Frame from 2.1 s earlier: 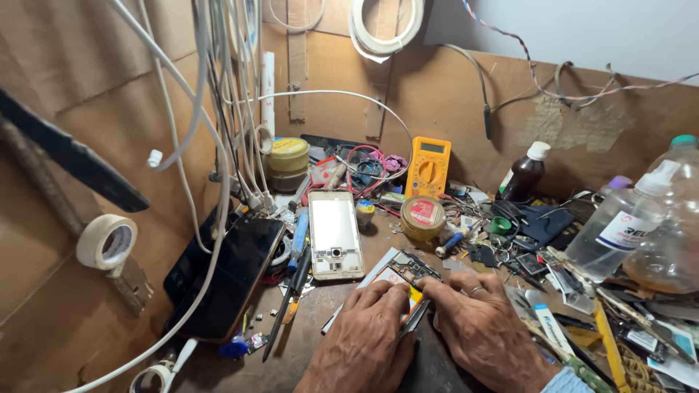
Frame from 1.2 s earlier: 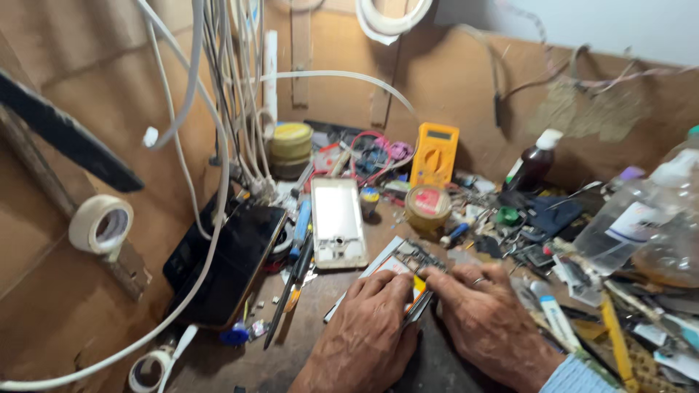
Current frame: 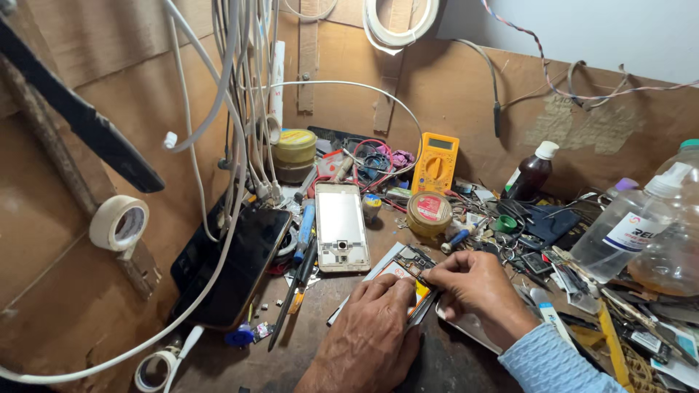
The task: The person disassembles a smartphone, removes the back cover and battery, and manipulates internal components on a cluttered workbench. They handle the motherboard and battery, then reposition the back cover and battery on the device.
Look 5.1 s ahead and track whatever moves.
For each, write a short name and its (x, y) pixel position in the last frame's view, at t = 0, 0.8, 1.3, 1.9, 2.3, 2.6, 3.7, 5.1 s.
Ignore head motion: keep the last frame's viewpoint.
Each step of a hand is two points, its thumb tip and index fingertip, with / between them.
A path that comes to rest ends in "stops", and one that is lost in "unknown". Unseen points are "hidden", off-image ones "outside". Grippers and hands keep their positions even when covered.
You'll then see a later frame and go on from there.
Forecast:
opened smartphone with exposed battery: (408, 282) (407, 289) (411, 288) (410, 271) (395, 272) (400, 280) stops
left hand: (412, 334)/(410, 286) (412, 324)/(395, 275) (409, 320)/(390, 259) (392, 260)/(356, 244) (391, 266)/(377, 253) (395, 273)/(381, 255) stops
right hand: (427, 272)/(434, 280) (446, 263)/(451, 276) (478, 278)/(473, 286) (470, 281)/(452, 278) (440, 292)/(443, 279) (426, 297)/(434, 279) (431, 294)/(433, 282) (426, 306)/(437, 287)

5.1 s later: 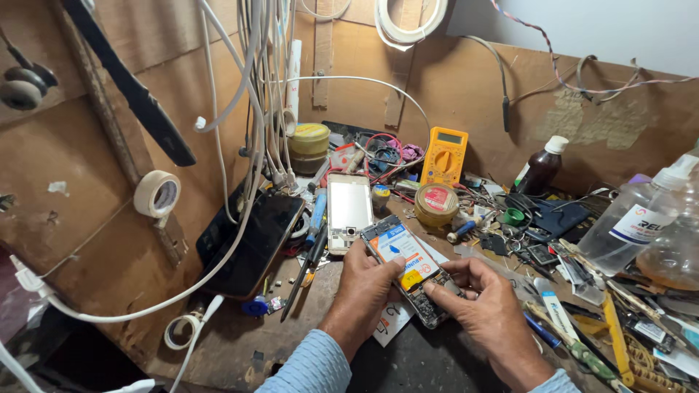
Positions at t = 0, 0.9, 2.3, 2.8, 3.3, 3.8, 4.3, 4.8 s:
opened smartphone with exposed battery: (410, 269) (430, 257) (389, 282) (414, 299) stops
gold phone back cover: (349, 212) (349, 212) (349, 212) (353, 212) (353, 212) (406, 212) (470, 316) (469, 320)
left hand: (401, 261)/(389, 243) (392, 236)/(389, 232) (365, 264)/(338, 247) (331, 220)/(325, 214) (327, 199)/(326, 196) (359, 193)/(363, 190) (451, 253)/(454, 252) (445, 259)/(456, 257)
right hand: (429, 288)/(441, 272) (467, 274)/(455, 270) (433, 261)/(437, 254) (447, 288)/(446, 282) (448, 290)/(448, 285) (502, 263)/(477, 268) (521, 270)/(463, 284) (501, 283)/(443, 284)

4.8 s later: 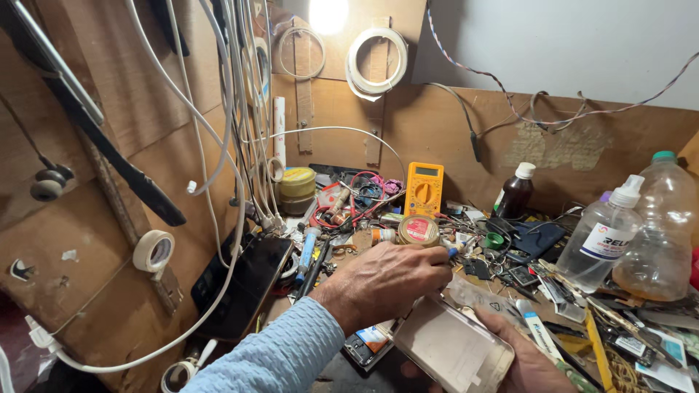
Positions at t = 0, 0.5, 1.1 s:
opened smartphone with exposed battery: (369, 343) (393, 311) (384, 320)
gold phone back cover: (452, 346) (485, 315) (481, 314)
left hand: (423, 288)/(433, 285) (402, 324)/(361, 288) (393, 314)/(373, 297)
right hand: (482, 307)/(430, 312) (527, 301)/(469, 298) (517, 308)/(460, 307)

